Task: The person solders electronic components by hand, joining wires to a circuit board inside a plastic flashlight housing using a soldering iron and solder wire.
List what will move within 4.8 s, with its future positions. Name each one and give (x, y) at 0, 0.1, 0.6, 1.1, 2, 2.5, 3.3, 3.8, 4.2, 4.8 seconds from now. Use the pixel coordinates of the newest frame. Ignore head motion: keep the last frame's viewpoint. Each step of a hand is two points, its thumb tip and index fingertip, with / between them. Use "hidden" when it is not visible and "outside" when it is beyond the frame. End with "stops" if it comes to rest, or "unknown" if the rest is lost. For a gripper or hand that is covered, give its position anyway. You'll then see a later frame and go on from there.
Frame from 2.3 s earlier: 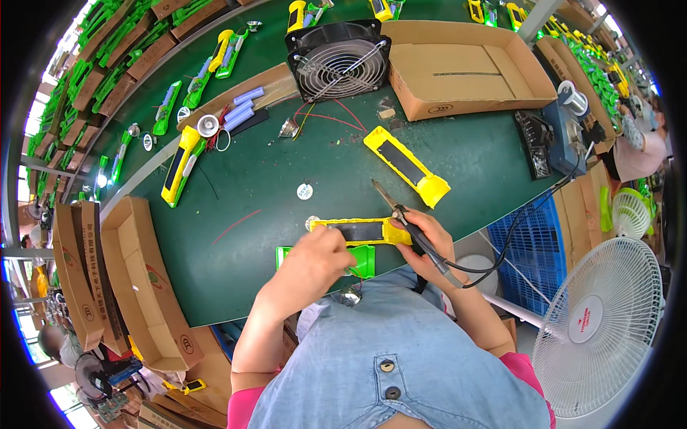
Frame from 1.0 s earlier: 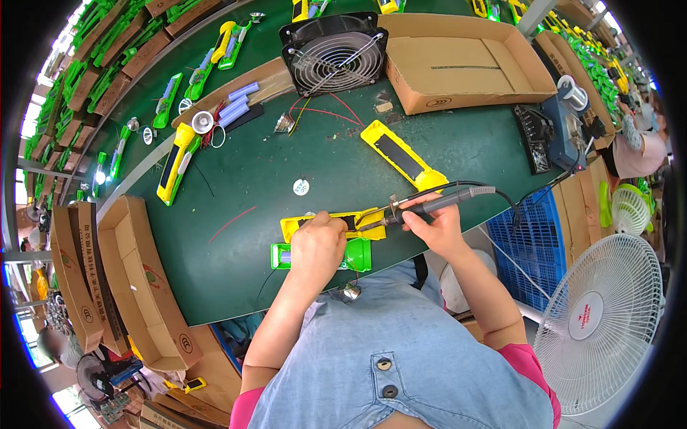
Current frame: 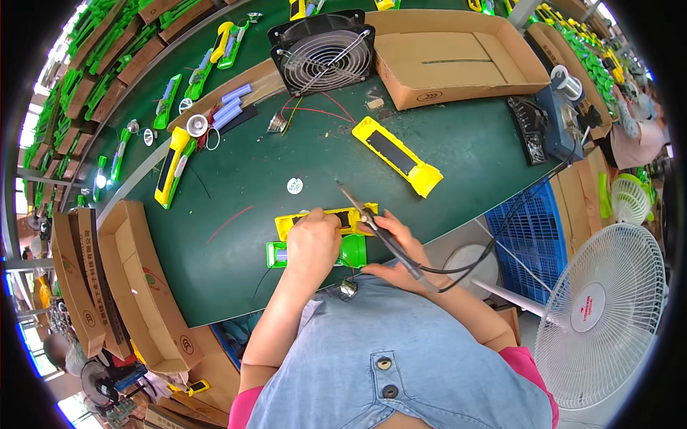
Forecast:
soldering iron: (391, 243) (384, 245) (398, 222) (421, 253) (424, 249) (450, 219) (428, 192) (426, 201) (426, 201) (428, 206)
yellow flashlight shell with solar panel: (328, 222) (328, 221) (328, 205) (328, 198) (328, 198) (328, 198) (324, 216) (185, 34) (213, 38) (213, 38)
green flashlight housing with circuit board: (320, 253) (320, 253) (326, 236) (323, 232) (324, 233) (323, 231) (337, 232) (200, 29) (226, 37) (226, 37)
yellow flashlight shell with solar panel: (397, 157) (397, 157) (397, 157) (397, 157) (397, 157) (397, 157) (387, 158) (385, 165) (383, 165) (390, 159)
green flashlight housing with circuit board: (167, 101) (167, 101) (167, 101) (167, 101) (167, 101) (167, 101) (167, 101) (180, 99) (183, 98) (149, 105)
left hand: (335, 228)/(337, 225) (336, 228)/(337, 225) (290, 263)/(281, 266) (331, 250)/(333, 243) (333, 257)/(336, 240) (332, 253)/(336, 237) (312, 250)/(294, 241) (204, 58)/(184, 60) (195, 73)/(190, 68) (144, 113)/(132, 102)
right hand: (373, 261)/(379, 225) (363, 273)/(370, 220) (373, 245)/(372, 197) (397, 255)/(399, 235) (400, 251)/(404, 236) (433, 215)/(440, 197) (412, 193)/(422, 166) (418, 205)/(423, 178) (420, 208)/(426, 179) (420, 198)/(421, 180)

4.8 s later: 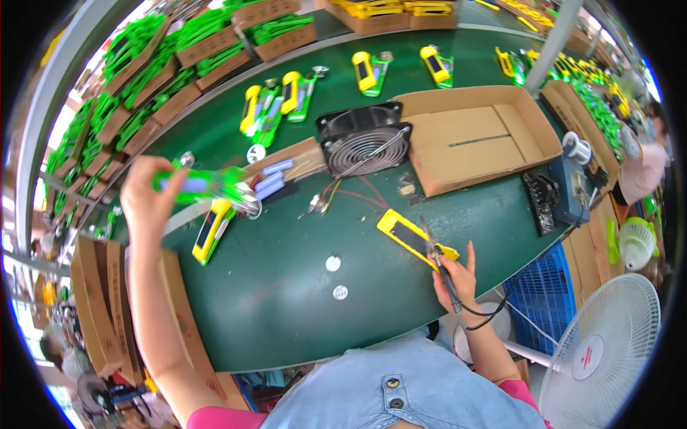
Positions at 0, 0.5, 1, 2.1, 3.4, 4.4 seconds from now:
soldering iron: (447, 280) (448, 275) (444, 278) (421, 278) (437, 292) (426, 294)
yellow flashlight shell with solar panel: (415, 240) (405, 252) (404, 256) (361, 293) (379, 294) (356, 293)
green flashlight housing with circuit board: (202, 184) (357, 314) (354, 322) stops
left hand: (189, 180)/(177, 167) (341, 306)/(338, 300) (392, 303)/(395, 299) (344, 294)/(345, 293) (342, 295)/(343, 291) (363, 295)/(365, 292)
right hand: (440, 271)/(441, 257) (442, 269)/(438, 258) (438, 273)/(434, 262) (403, 283)/(401, 278) (419, 306)/(421, 278) (407, 302)/(408, 282)

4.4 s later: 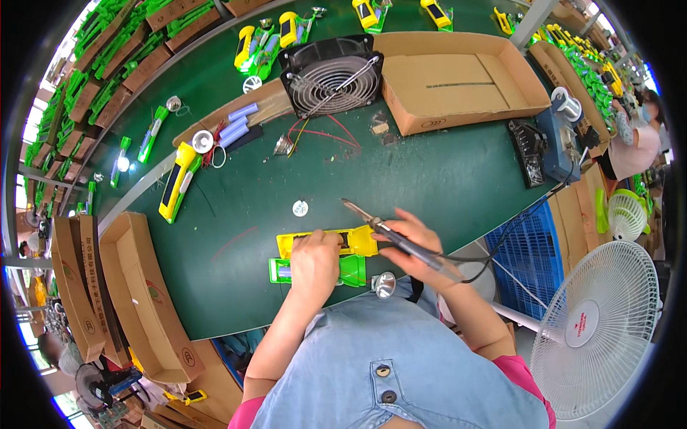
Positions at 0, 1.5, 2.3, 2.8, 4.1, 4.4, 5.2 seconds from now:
soldering iron: (406, 245) (422, 244) (372, 262) (392, 239) (425, 264) (426, 263) (433, 267)
yellow flashlight shell with solar panel: (328, 242) (327, 244) (327, 242) (331, 223) stops
green flashlight housing with circuit board: (319, 271) (319, 271) (322, 273) (329, 253) stops
left hand: (338, 245)/(340, 242) (338, 243)/(339, 244) (341, 247)/(337, 244) (325, 287)/(332, 274) (336, 263)/(333, 261) (335, 259)/(333, 257) (296, 292)/(294, 287)
right hand: (385, 254)/(385, 230) (405, 249)/(406, 234) (360, 289)/(363, 239) (369, 258)/(368, 210) (399, 263)/(405, 252) (402, 263)/(406, 252) (405, 265)/(411, 252)

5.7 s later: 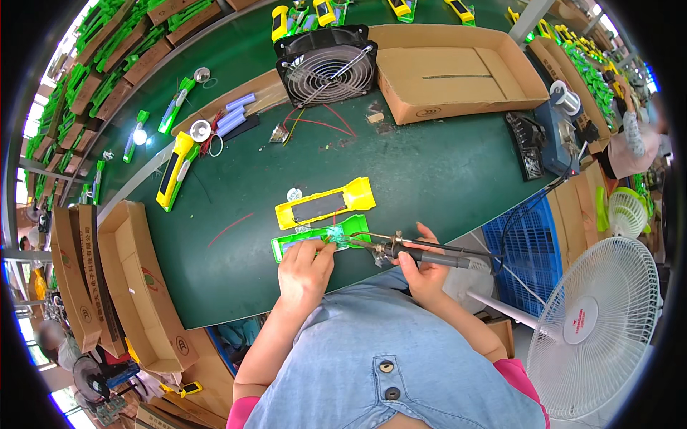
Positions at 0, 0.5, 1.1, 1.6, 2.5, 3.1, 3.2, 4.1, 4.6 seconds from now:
soldering iron: (423, 255) (425, 255) (440, 246) (577, 189) (554, 137) (560, 145) stops
yellow flashlight shell with solar panel: (324, 205) (324, 205) (324, 205) (324, 205) (287, 206) (213, 224) stops
green flashlight housing with circuit board: (321, 238) (322, 238) (324, 237) (328, 236) (300, 218) (244, 193) (230, 186) (230, 186) hidden
shallow empty cardboard tray: (456, 74) (456, 74) (456, 74) (456, 74) (456, 74) (456, 74) (456, 74) outside outside
left hand: (329, 255)/(334, 246) (329, 256)/(334, 247) (330, 257)/(337, 247) (314, 261)/(306, 205) (284, 238)/(263, 237) (296, 159)/(286, 142) (341, 122)/(335, 103) outside outside
right hand: (401, 255)/(406, 242) (397, 253)/(401, 243) (419, 244)/(422, 232) (570, 176)/(573, 173) (544, 127)/(540, 123) (434, 132)/(437, 90) (421, 142)/(417, 108) (485, 31)/(487, 13) (474, 32)/(476, 48)

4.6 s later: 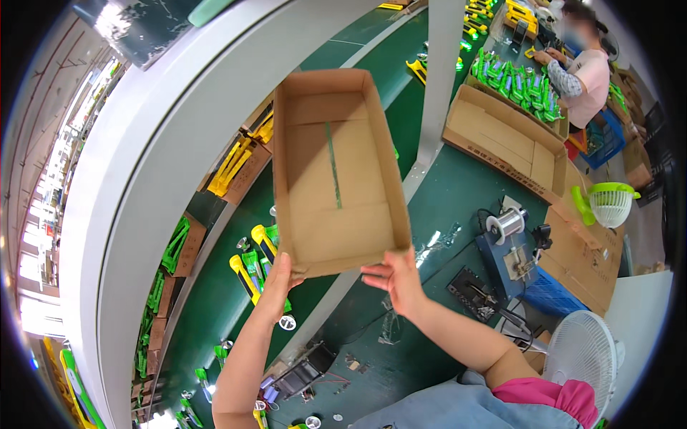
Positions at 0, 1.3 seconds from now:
shallow empty cardboard tray: (338, 174) (347, 53)
left hand: (283, 252)/(290, 244) (220, 187)/(225, 187)
right hand: (385, 254)/(395, 238) (312, 151)/(323, 134)

